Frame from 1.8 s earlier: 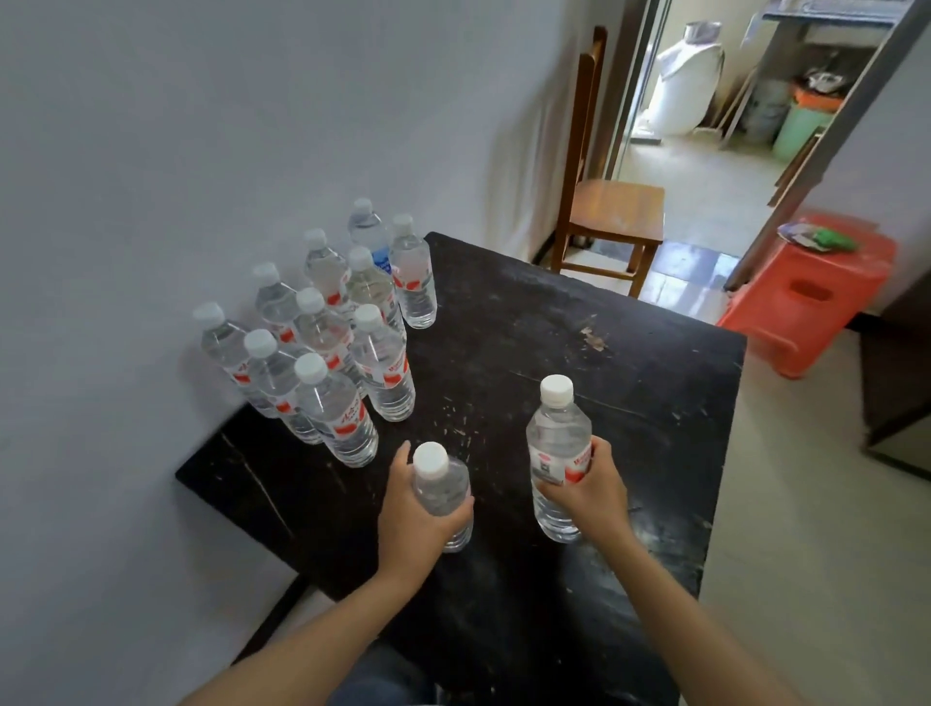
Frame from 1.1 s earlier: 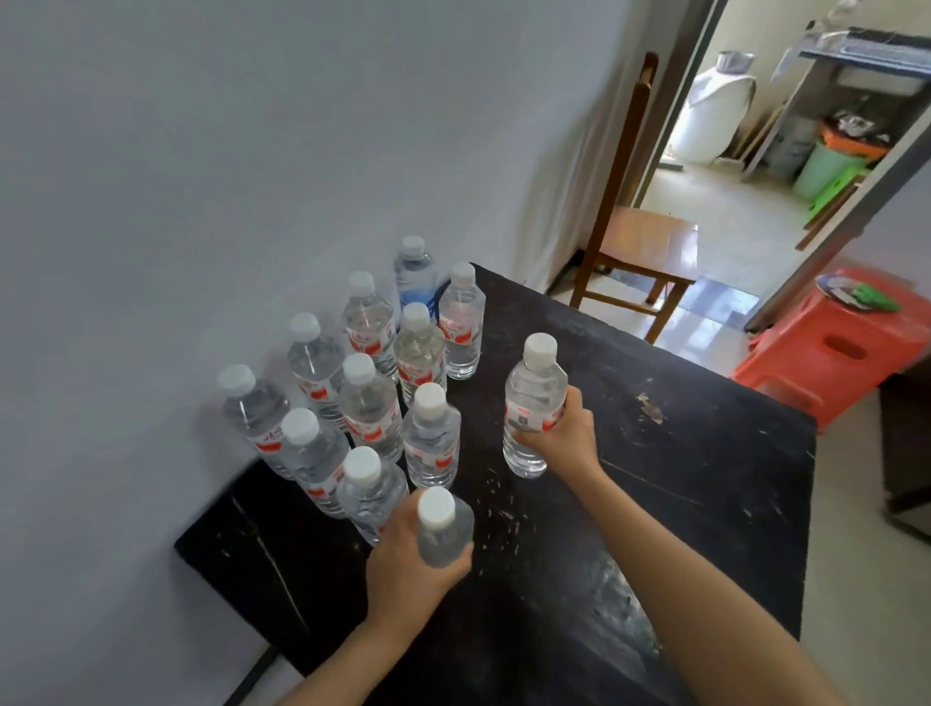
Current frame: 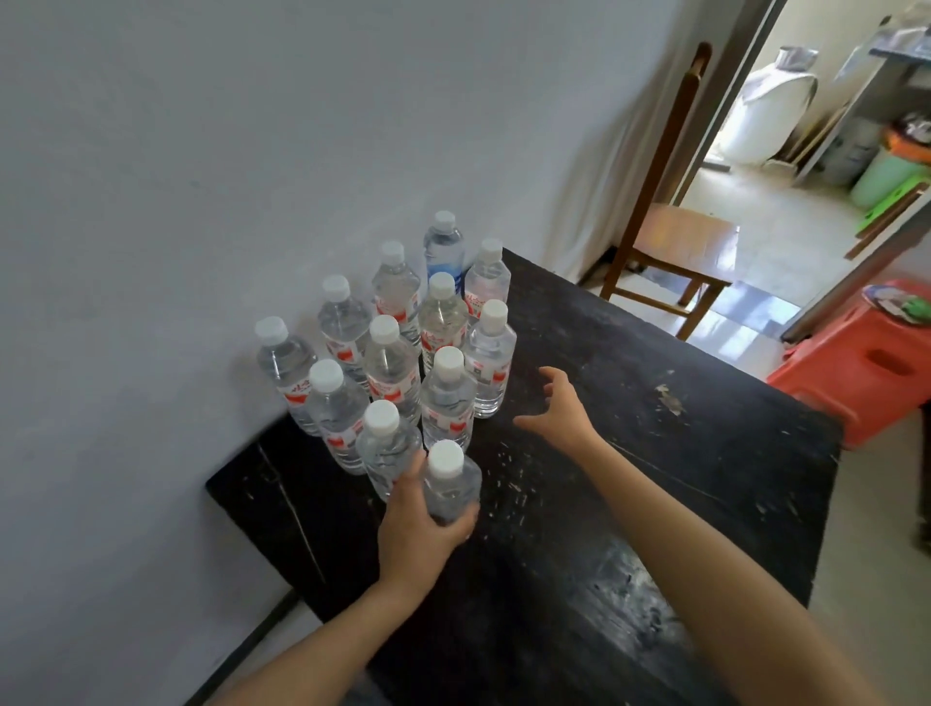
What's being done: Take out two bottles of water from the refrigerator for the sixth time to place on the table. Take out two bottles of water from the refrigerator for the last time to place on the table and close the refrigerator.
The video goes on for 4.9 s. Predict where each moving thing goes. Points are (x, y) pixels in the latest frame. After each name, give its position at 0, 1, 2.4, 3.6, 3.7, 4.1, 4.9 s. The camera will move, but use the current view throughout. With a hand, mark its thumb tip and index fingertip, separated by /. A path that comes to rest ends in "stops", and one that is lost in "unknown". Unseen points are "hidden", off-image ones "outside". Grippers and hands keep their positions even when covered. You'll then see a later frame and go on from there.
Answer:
left hand: (482, 508)/(434, 446) (366, 508)/(354, 457) unknown
right hand: (512, 420)/(540, 368) (591, 577)/(626, 529) unknown

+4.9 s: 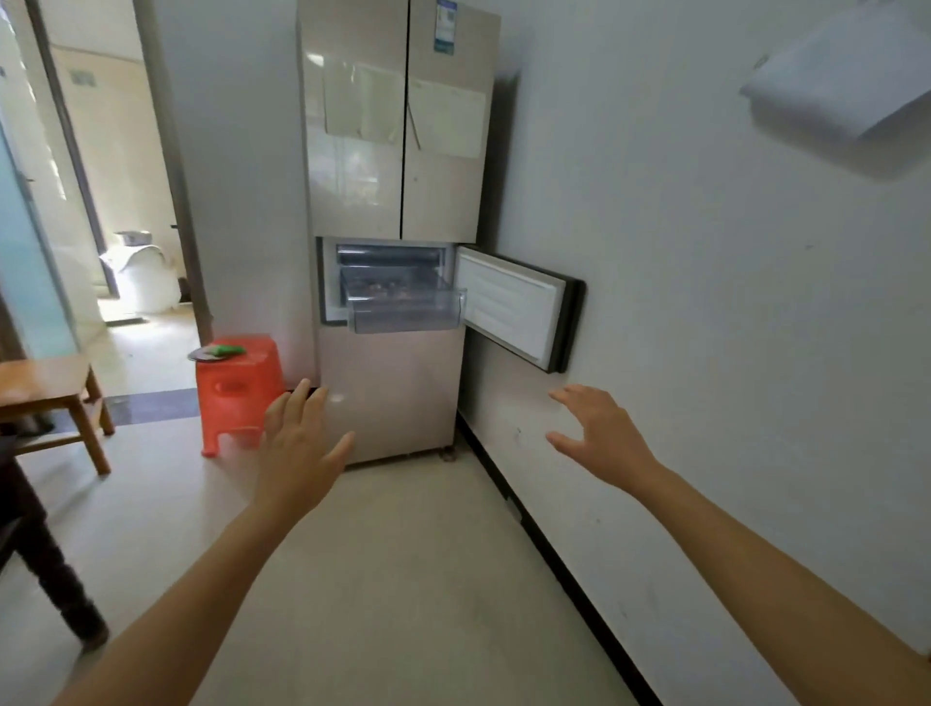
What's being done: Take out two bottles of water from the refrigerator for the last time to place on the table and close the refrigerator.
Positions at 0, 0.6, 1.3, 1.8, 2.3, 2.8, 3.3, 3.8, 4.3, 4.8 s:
clear water bottle with red label: hidden (408, 291) (408, 291) (408, 291) (408, 291) (408, 291) (407, 292) (411, 294) (435, 288) (438, 289)
left hand: (346, 436)/(322, 392) (366, 362)/(347, 339) (377, 307)/(362, 292) (377, 288)/(369, 278) (379, 273)/(370, 278) (372, 291)/(363, 297) (373, 292)/(368, 296) (375, 284)/(371, 291) (379, 290)/(373, 287) (375, 296)/(368, 293)
right hand: (546, 431)/(549, 387) (491, 362)/(493, 340) (451, 307)/(450, 293) (438, 286)/(439, 277) (415, 278)/(413, 271) (407, 298)/(401, 288) (401, 292)/(395, 285) (406, 302)/(401, 294) (427, 283)/(441, 276) (430, 283)/(442, 279)

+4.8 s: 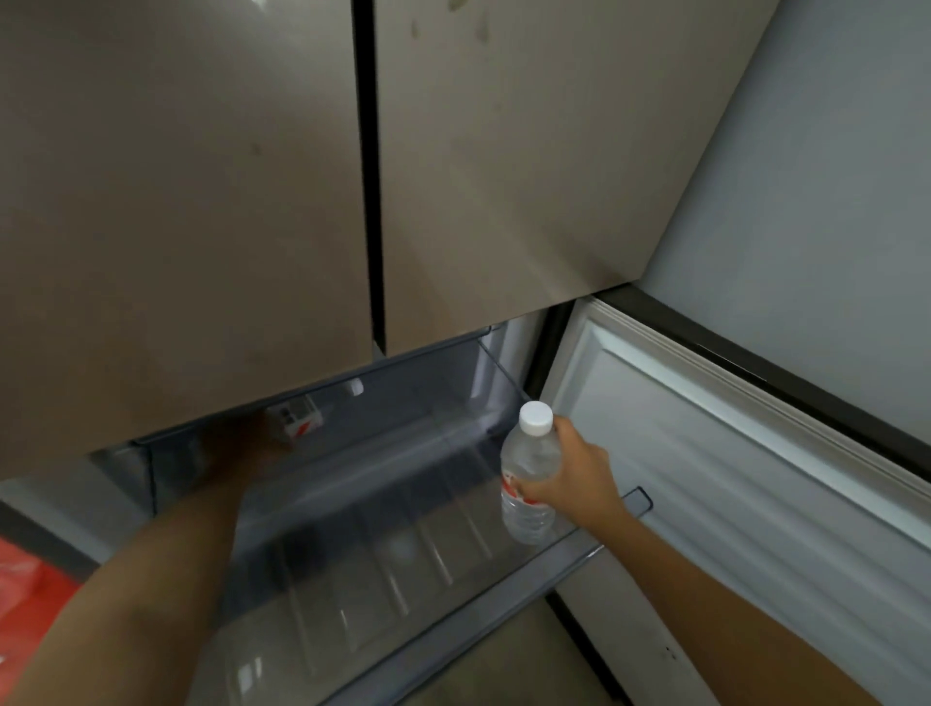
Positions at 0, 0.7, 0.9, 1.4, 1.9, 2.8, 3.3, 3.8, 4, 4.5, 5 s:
clear water bottle with red label: (529, 475) (531, 479) (525, 468) (488, 476) outside hidden hidden hidden hidden hidden hidden
clear water bottle with red label: (279, 422) (377, 464) (387, 461) (182, 580) outside hidden hidden hidden hidden hidden hidden
left hand: (301, 445)/(274, 419) (390, 514)/(363, 466) (402, 536)/(369, 468) (304, 683)/(206, 588) outside unknown
right hand: (504, 469)/(534, 423) (505, 480)/(535, 424) (501, 458)/(539, 403) (470, 487)/(500, 391) outside unknown

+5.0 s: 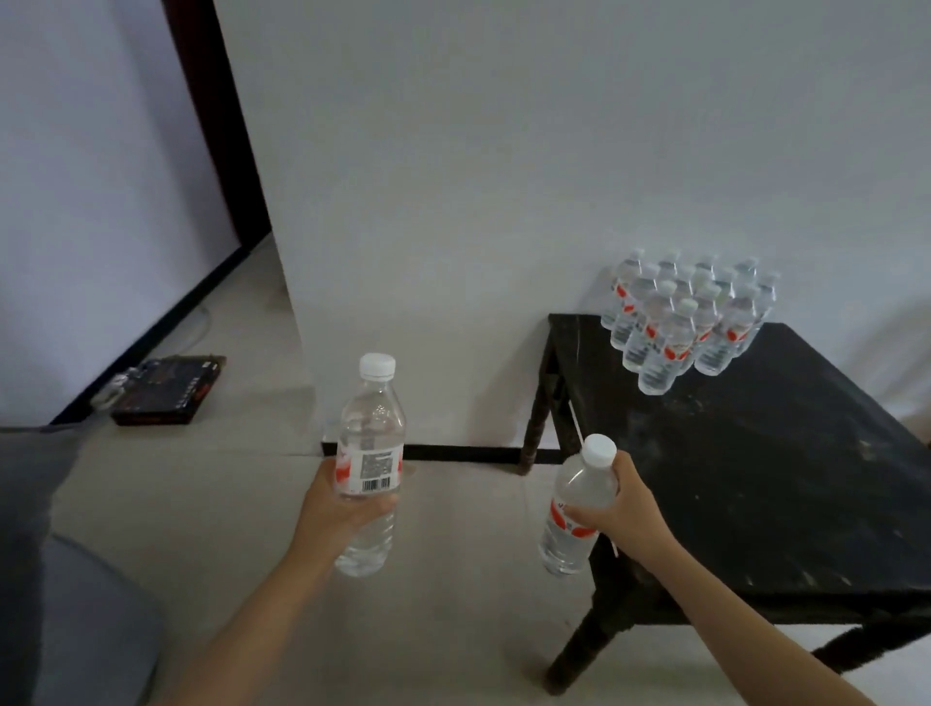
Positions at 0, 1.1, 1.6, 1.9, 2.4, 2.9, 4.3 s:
clear water bottle with red label: (577, 505) (634, 365) (694, 411) (739, 380) (757, 344) stops
clear water bottle with red label: (368, 464) (525, 399) (594, 432) (575, 404) (554, 404) (573, 412) (726, 457)
left hand: (399, 504)/(375, 471) (513, 318)/(512, 316) (592, 338)/(589, 332) (620, 327)/(612, 318) (637, 326)/(620, 315) (663, 324)/(647, 310) (635, 350)/(632, 345)
right hand: (562, 507)/(593, 452) (625, 360)/(668, 344) (683, 406)/(729, 395) (725, 377)/(767, 366) (744, 336)/(784, 331) (759, 316)/(811, 308) (720, 319)/(734, 320)

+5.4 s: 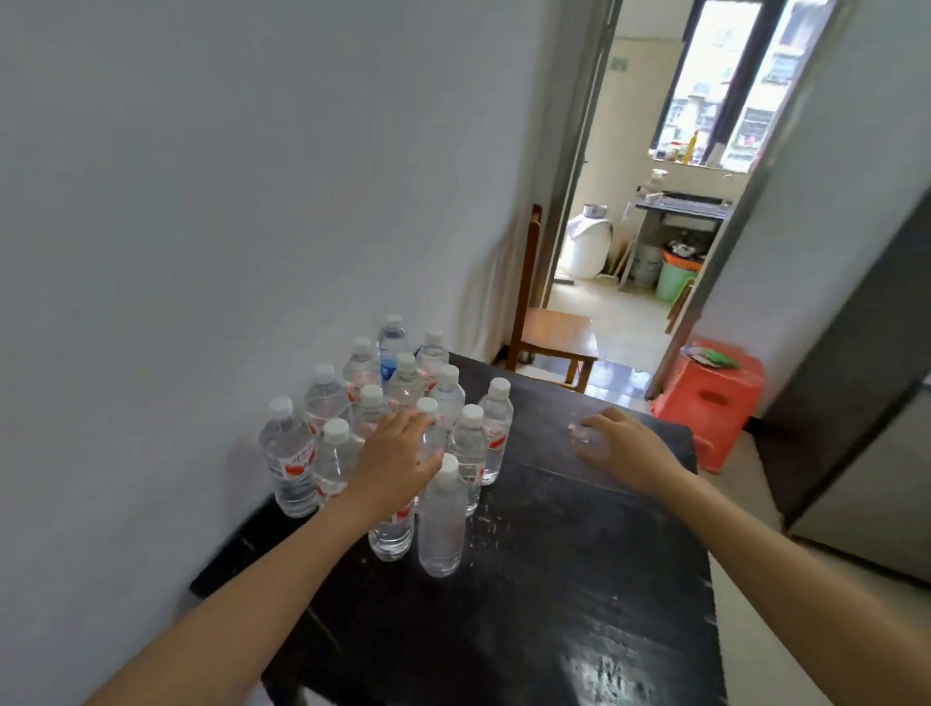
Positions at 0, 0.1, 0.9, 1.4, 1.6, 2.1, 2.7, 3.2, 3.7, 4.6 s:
left hand: (443, 442)/(434, 407) (451, 442)/(445, 411) outside unknown
right hand: (570, 444)/(574, 418) (597, 463)/(604, 433) unknown

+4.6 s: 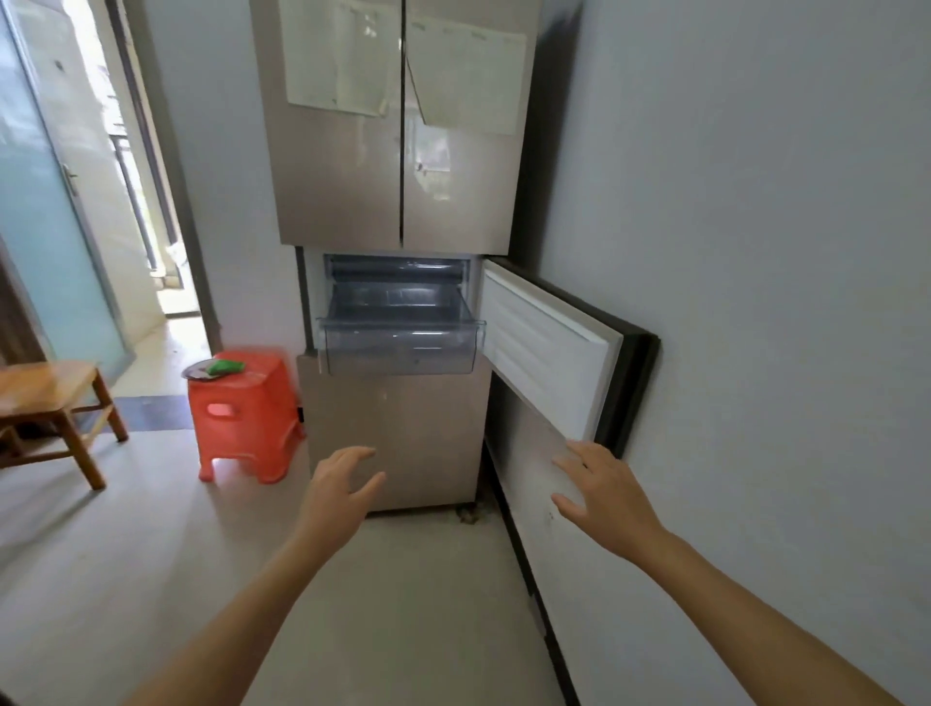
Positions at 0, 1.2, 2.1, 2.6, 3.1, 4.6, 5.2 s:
clear plastic refrigerator drawer: (400, 335) (400, 335) (406, 333) (407, 323) (406, 319) (395, 311) (395, 311)
left hand: (376, 476)/(370, 454) (347, 382)/(336, 372) (371, 343)/(356, 336) (376, 345)/(361, 321) (374, 334)/(361, 302) stops
right hand: (557, 522)/(555, 473) (432, 361)/(432, 342) (427, 344)/(426, 335) (430, 339)/(424, 312) (431, 340)/(421, 304) (469, 316)/(470, 294) (541, 314)/(574, 296)

